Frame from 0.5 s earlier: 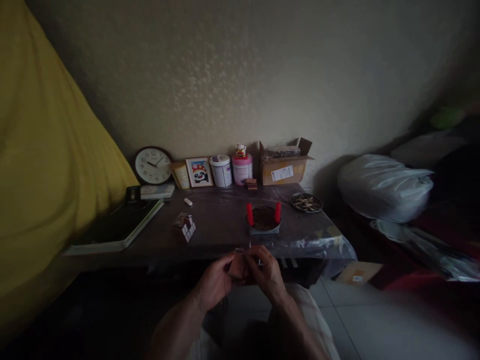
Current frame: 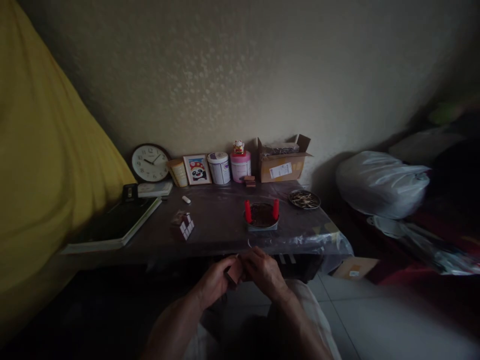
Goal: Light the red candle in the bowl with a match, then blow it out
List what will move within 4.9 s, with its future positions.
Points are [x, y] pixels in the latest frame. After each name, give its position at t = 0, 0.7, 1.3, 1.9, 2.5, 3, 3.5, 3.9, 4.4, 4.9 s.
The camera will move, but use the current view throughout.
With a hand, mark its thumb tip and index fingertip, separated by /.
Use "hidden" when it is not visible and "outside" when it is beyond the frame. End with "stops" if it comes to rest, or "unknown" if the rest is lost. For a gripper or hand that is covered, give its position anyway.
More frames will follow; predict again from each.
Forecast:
small brown matchbox: [235, 271] [235, 271] [241, 280] [242, 288] [257, 273] [254, 268] [256, 266] [258, 261] [260, 255] [261, 255]
wooden matchstick: hidden hidden [272, 261] [266, 281] hidden hidden hidden [272, 258] [277, 255] [271, 255]
left hand: [238, 257]/[243, 262] [240, 259]/[246, 254] [242, 268]/[249, 262] [245, 274]/[248, 265] [255, 262]/[256, 256] [252, 258]/[254, 262] [256, 257]/[256, 255] unknown
right hand: [246, 259]/[242, 263] [247, 263]/[245, 265] [277, 265]/[272, 263] [277, 282]/[271, 286] [274, 273]/[266, 277] [276, 264]/[273, 266] [263, 276]/[262, 264] [279, 263]/[275, 254] [287, 254]/[281, 249] [276, 259]/[272, 256]

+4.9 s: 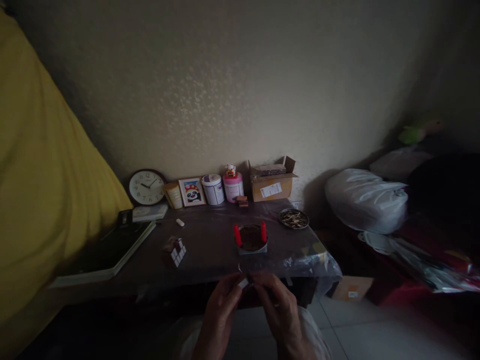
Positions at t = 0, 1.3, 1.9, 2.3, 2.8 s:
small brown matchbox: [242, 284] [236, 283] [221, 300] [218, 305] [217, 310]
wooden matchstick: [252, 283] [269, 256] [281, 239] [276, 234] [271, 229]
left hand: [241, 285]/[243, 277] [231, 284]/[235, 280] [215, 303]/[217, 298] [208, 308]/[213, 304] [207, 312]/[210, 309]
right hand: [257, 286]/[253, 284] [276, 259]/[272, 259] [288, 243]/[284, 245] [282, 237]/[281, 239] [277, 228]/[275, 229]

